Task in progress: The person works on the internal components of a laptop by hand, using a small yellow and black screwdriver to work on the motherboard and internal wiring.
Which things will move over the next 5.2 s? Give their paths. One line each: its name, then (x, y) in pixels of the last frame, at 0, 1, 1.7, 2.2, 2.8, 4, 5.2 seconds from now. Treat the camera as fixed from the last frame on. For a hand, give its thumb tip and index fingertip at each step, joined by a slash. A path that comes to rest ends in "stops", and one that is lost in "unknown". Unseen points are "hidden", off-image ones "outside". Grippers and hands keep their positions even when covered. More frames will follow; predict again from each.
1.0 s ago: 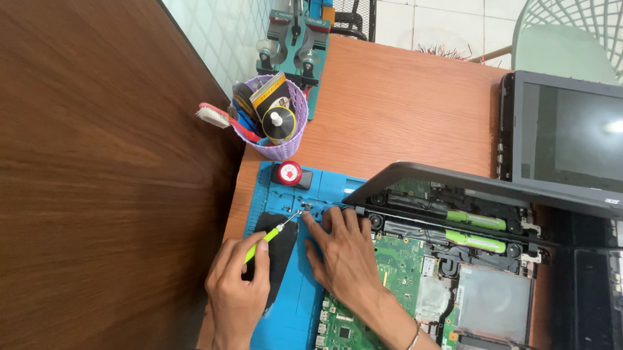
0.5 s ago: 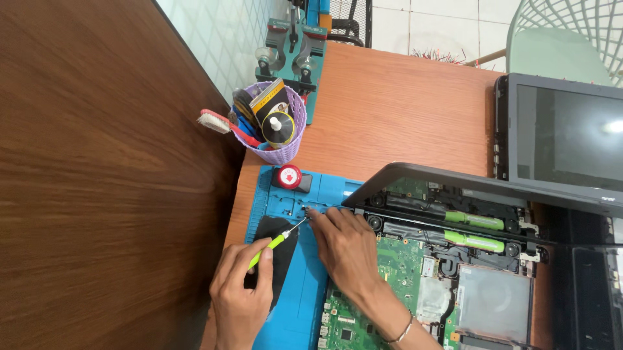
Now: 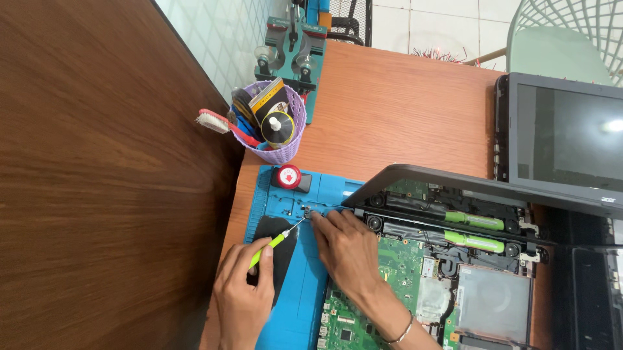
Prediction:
small yellow-green screwdriver: (273, 244) (269, 244) (262, 253) (310, 288) (393, 315) (426, 281) (428, 270)
tiny screw: hidden hidden hidden (353, 261) (415, 289) hidden hidden
left hand: (269, 248)/(267, 238) (265, 250)/(262, 239) (257, 259)/(256, 248) (300, 291)/(301, 282) (386, 317)/(383, 308) (437, 282)/(423, 276) (441, 272)/(425, 267)
right hand: (318, 229)/(314, 215) (314, 236)/(309, 222) (312, 236)/(308, 222) (359, 271)/(357, 256) (421, 299)/(416, 283) (431, 299)/(432, 271) (430, 301)/(429, 270)

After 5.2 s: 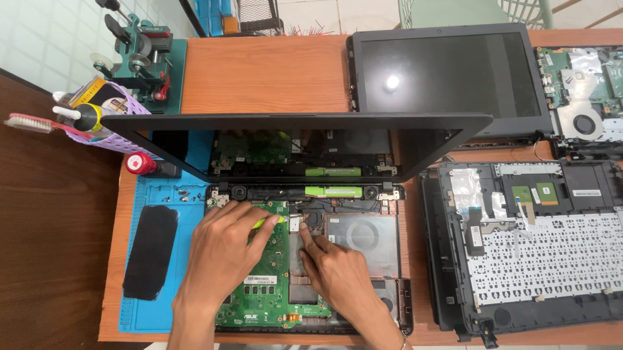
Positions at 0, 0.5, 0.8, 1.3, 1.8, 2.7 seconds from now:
small yellow-green screwdriver: (263, 222) (261, 224) (261, 223) (262, 223) (284, 218) hidden
left hand: (274, 221)/(264, 220) (270, 223)/(261, 223) (271, 222)/(263, 220) (272, 222)/(263, 222) (282, 223)/(276, 216) (271, 228)/(281, 213)

